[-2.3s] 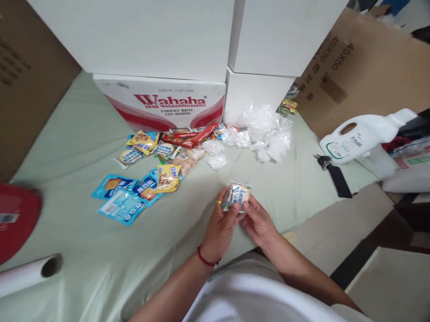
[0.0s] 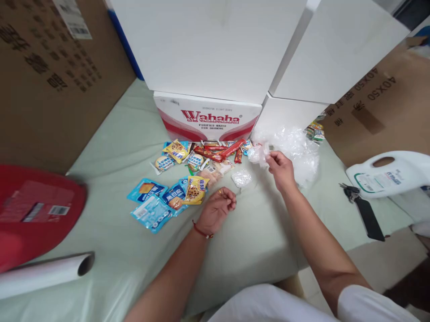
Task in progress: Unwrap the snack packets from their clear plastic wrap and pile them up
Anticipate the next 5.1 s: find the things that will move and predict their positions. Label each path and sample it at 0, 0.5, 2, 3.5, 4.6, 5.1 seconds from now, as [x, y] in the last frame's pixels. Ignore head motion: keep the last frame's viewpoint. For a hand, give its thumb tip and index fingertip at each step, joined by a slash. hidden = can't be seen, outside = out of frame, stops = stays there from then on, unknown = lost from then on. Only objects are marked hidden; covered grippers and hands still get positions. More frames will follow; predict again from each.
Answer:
clear plastic wrap sheet: [241, 178] [256, 164] [256, 197] [259, 248] [247, 245] [265, 206]
left hand: [232, 202]/[230, 199] [227, 196]/[226, 194] [242, 197]/[233, 199] [245, 226]/[242, 226] [222, 213]/[221, 220] [143, 157]/[139, 156]
right hand: [262, 158]/[260, 160] [259, 166]/[257, 167] [271, 210]/[268, 210] [272, 232]/[270, 236] [277, 234]/[271, 232] [278, 218]/[275, 216]

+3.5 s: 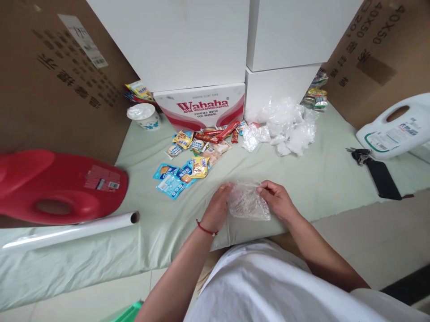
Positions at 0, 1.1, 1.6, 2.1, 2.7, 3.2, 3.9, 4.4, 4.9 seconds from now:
clear plastic wrap sheet: [248, 202] [236, 199] [259, 174] [280, 172] [224, 217] [224, 215] [230, 208] stops
white paper cup: [144, 116] [144, 116] [144, 116] [187, 138] [240, 164] stops
crumpled plastic wad: [141, 112] [141, 112] [141, 112] [181, 132] [237, 162] [235, 158] [256, 136] [272, 120] [273, 105]
left hand: [231, 183]/[234, 187] [215, 177]/[218, 185] [155, 145]/[152, 144] unknown
right hand: [257, 188]/[259, 194] [263, 190]/[258, 190] [272, 182]/[270, 182] [273, 188]/[272, 180] [232, 229]/[231, 227] [245, 174]/[240, 172] [235, 173]/[233, 165] [268, 125]/[276, 109] [268, 100]/[283, 96]

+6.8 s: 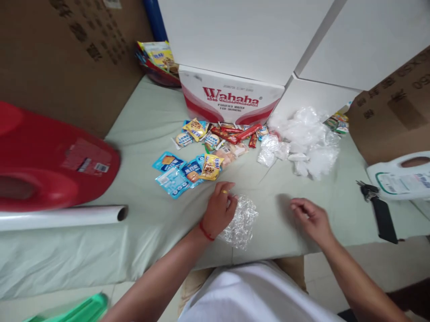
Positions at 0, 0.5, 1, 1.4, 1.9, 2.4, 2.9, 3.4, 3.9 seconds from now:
clear plastic wrap sheet: [241, 222] [241, 222] [241, 222] [241, 222] [241, 222] [241, 222] [241, 222] [241, 222] [236, 187]
pink translucent plate: [161, 74] [161, 74] [155, 67] [154, 87] [148, 124] [231, 113] [256, 115] [280, 141] [388, 167]
bunch of assorted snack packets: [157, 55] [157, 55] [152, 51] [150, 71] [145, 107] [218, 119] [231, 135] stops
left hand: [234, 196]/[236, 186] [199, 171]/[205, 170] [178, 86]/[177, 75] [168, 99]/[167, 97] [165, 139]/[161, 141] [200, 134]/[184, 139] [224, 129]/[222, 147] [247, 163]/[247, 171] [267, 198]/[269, 196]
right hand: [295, 206]/[290, 203] [241, 214]/[235, 203] [245, 210]/[237, 203] [246, 208]/[237, 202] [249, 207]/[240, 203] [249, 206]/[240, 203] [250, 206]/[242, 202] [269, 209]/[267, 188] [389, 218]/[378, 211]

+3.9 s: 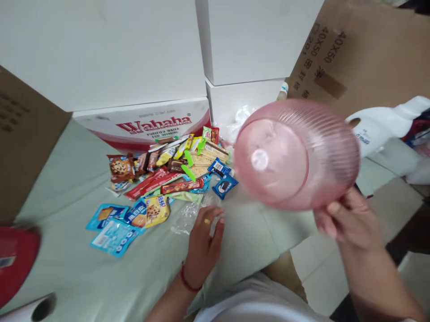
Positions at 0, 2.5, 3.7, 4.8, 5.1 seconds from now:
clear plastic wrap sheet: [188, 217] [218, 227] [230, 215] [204, 228] [208, 231]
pink translucent plate: [296, 155] [267, 112] stops
left hand: [218, 220]/[222, 215] [184, 241]/[191, 239] [189, 234]/[189, 241] [251, 236]/[242, 222] [227, 230]/[230, 230]
right hand: [318, 204]/[312, 197] [224, 195]/[226, 202] [252, 216]/[256, 216] [248, 230]/[250, 234] [250, 231]/[252, 233]

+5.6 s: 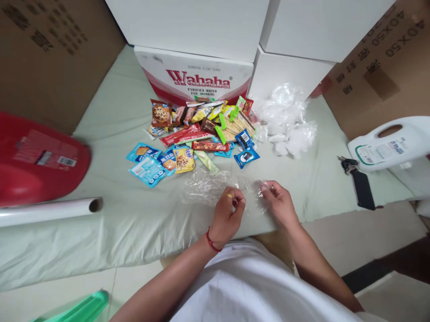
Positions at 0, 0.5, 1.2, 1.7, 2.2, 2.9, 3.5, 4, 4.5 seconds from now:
clear plastic wrap sheet: [220, 190] [238, 221] [229, 205] [213, 207] [234, 204] [237, 202] [235, 198] [233, 203] [233, 203]
left hand: [243, 200]/[244, 202] [230, 193]/[222, 193] [211, 187]/[204, 181] [164, 171]/[161, 171] [232, 221]/[230, 198] [223, 217]/[221, 193] [205, 195]/[212, 183] [215, 187]/[218, 171] [218, 197]/[219, 173]
right hand: [261, 186]/[260, 186] [273, 199]/[272, 196] [251, 187]/[254, 191] [256, 189]/[260, 193] [267, 165]/[267, 170] [277, 203]/[286, 204] [207, 251]/[200, 240] [256, 159]/[241, 149] [258, 159]/[255, 150]

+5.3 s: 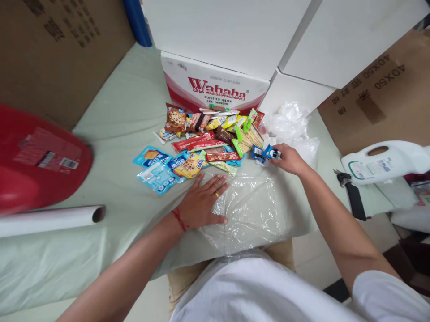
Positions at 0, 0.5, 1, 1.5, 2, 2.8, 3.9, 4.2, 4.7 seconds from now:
clear plastic wrap sheet: [245, 213] [245, 213] [245, 213] [245, 213] [245, 213] [245, 213] [245, 213] [235, 206] [234, 214]
small dark blue cookie packet: [271, 154] [280, 153] [238, 209] stops
small dark blue cookie packet: [259, 155] [271, 153] [229, 209] stops
left hand: [228, 220]/[230, 185] [226, 226]/[228, 184] [226, 226]/[228, 183] [227, 227]/[227, 183] [218, 227]/[224, 183] [208, 231]/[221, 187] [206, 223]/[212, 197] [200, 226]/[206, 204] [215, 243]/[215, 207]
right hand: [270, 161]/[269, 151] [270, 163]/[275, 157] [240, 218]/[233, 196] [241, 217]/[235, 196] [271, 249]/[266, 241] [242, 215]/[234, 198] [270, 236]/[262, 234] [263, 206]/[260, 207] [254, 192]/[256, 196]

